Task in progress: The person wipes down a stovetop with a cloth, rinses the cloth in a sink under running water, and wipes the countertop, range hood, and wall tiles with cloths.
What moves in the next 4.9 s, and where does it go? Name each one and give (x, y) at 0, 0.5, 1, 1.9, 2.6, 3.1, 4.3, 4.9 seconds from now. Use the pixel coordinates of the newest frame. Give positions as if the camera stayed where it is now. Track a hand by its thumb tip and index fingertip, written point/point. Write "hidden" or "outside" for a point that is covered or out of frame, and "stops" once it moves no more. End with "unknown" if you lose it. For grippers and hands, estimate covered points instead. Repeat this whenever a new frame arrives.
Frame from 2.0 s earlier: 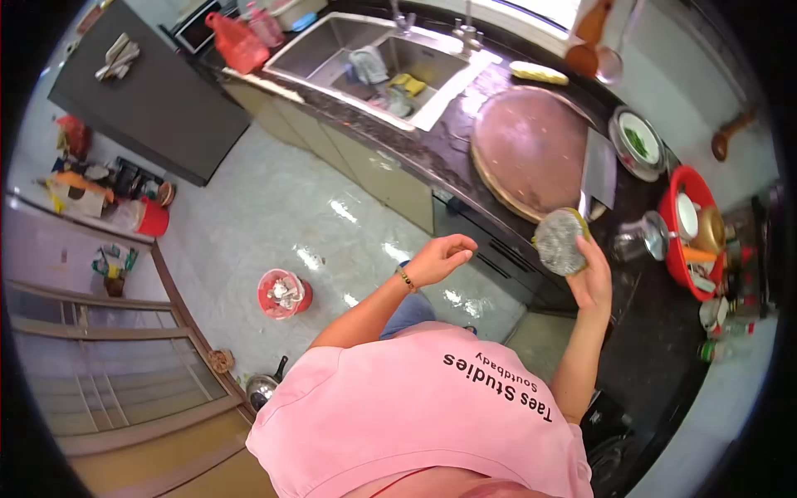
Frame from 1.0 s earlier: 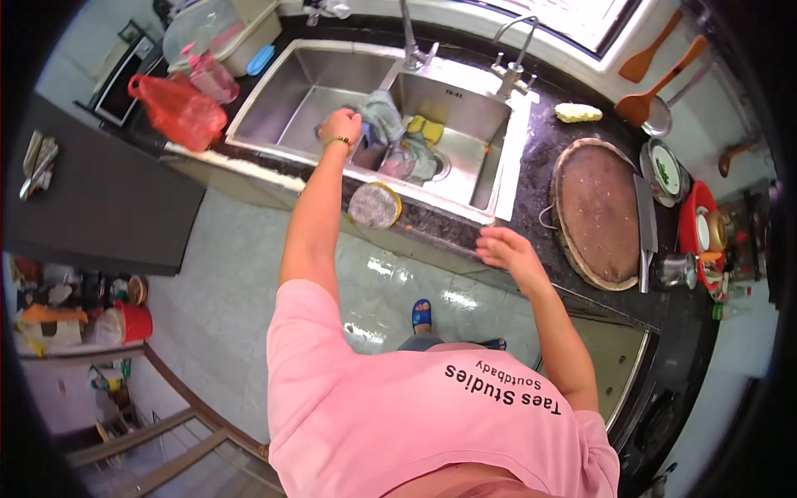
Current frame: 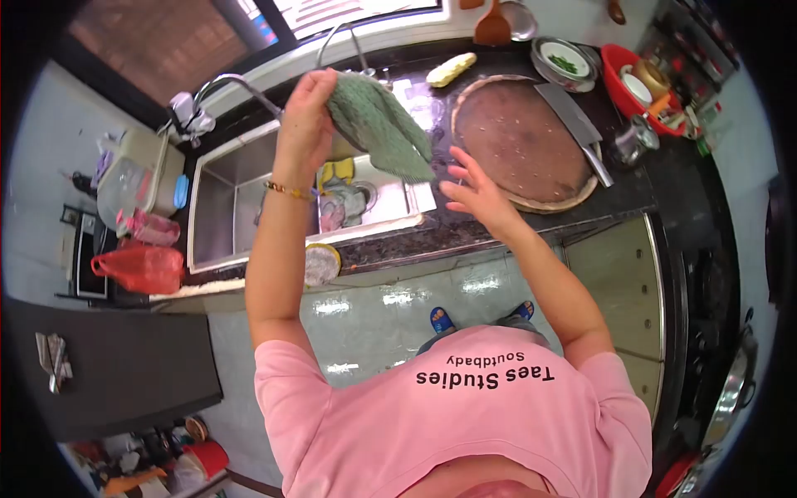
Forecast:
green cloth: (377, 124) (485, 176) (599, 240) hidden hidden hidden hidden hidden
left hand: (329, 75)/(335, 78) (444, 166)/(445, 138) (610, 233)/(632, 224) (684, 267)/(686, 261) (684, 277)/(687, 265) stops
right hand: (450, 186)/(451, 163) (516, 191)/(507, 175) (614, 231)/(606, 220) unknown

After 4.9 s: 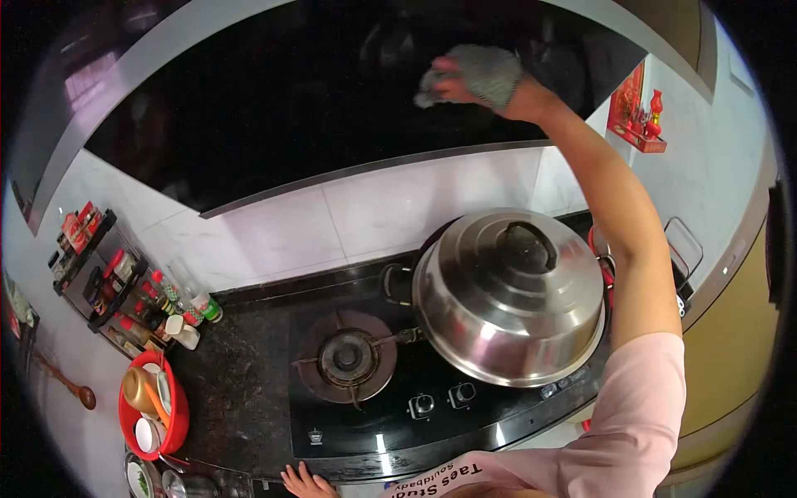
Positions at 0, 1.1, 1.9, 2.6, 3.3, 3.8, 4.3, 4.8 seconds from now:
green cloth: (479, 75) (437, 122) (241, 184) (608, 137) (526, 158) (364, 188) (182, 237) (222, 262)
right hand: (458, 95)/(437, 80) (392, 86)/(446, 95) (240, 195)/(220, 190) (600, 140)/(593, 127) (539, 151)/(538, 139) (366, 179)/(367, 172) (185, 234)/(182, 225) (215, 252)/(214, 254)

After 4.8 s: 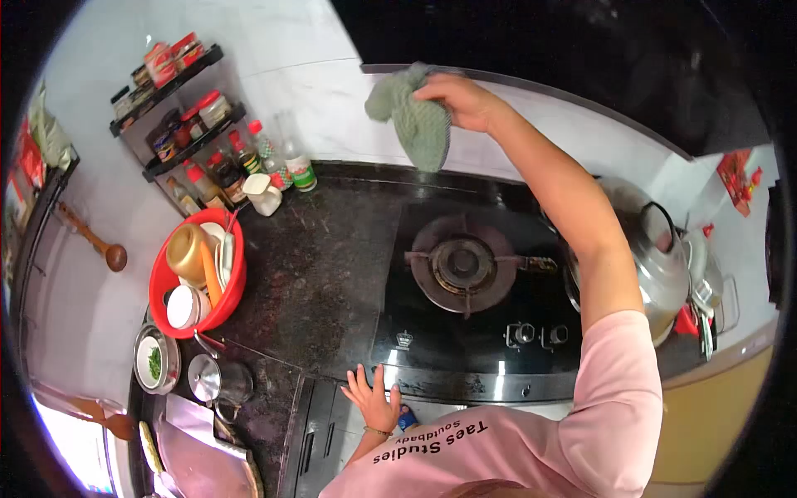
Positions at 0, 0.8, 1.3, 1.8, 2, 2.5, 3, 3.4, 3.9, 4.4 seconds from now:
green cloth: (413, 115) (655, 160) (688, 146) (596, 78) (514, 51) (406, 44) (716, 136) (705, 101) (525, 6) (464, 27)
right hand: (413, 100)/(402, 104) (661, 163)/(661, 157) (685, 136)/(687, 136) (592, 95)/(592, 85) (495, 70)/(496, 61) (400, 57)/(411, 47) (707, 129)/(715, 124) (696, 95)/(701, 100) (523, 20)/outside outside

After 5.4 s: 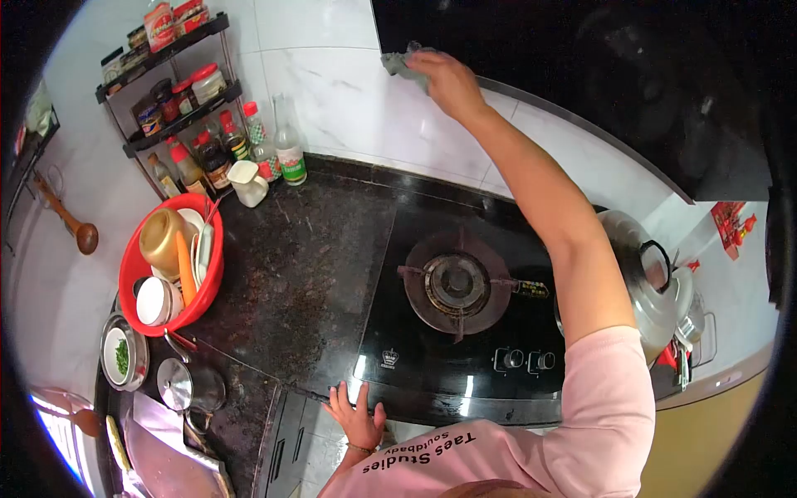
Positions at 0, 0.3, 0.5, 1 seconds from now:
green cloth: (406, 66) (364, 79) (444, 127) (572, 121)
right hand: (428, 75)/(406, 61) (401, 73)/(383, 51) (467, 111)/(459, 100) (571, 113)/(583, 110)

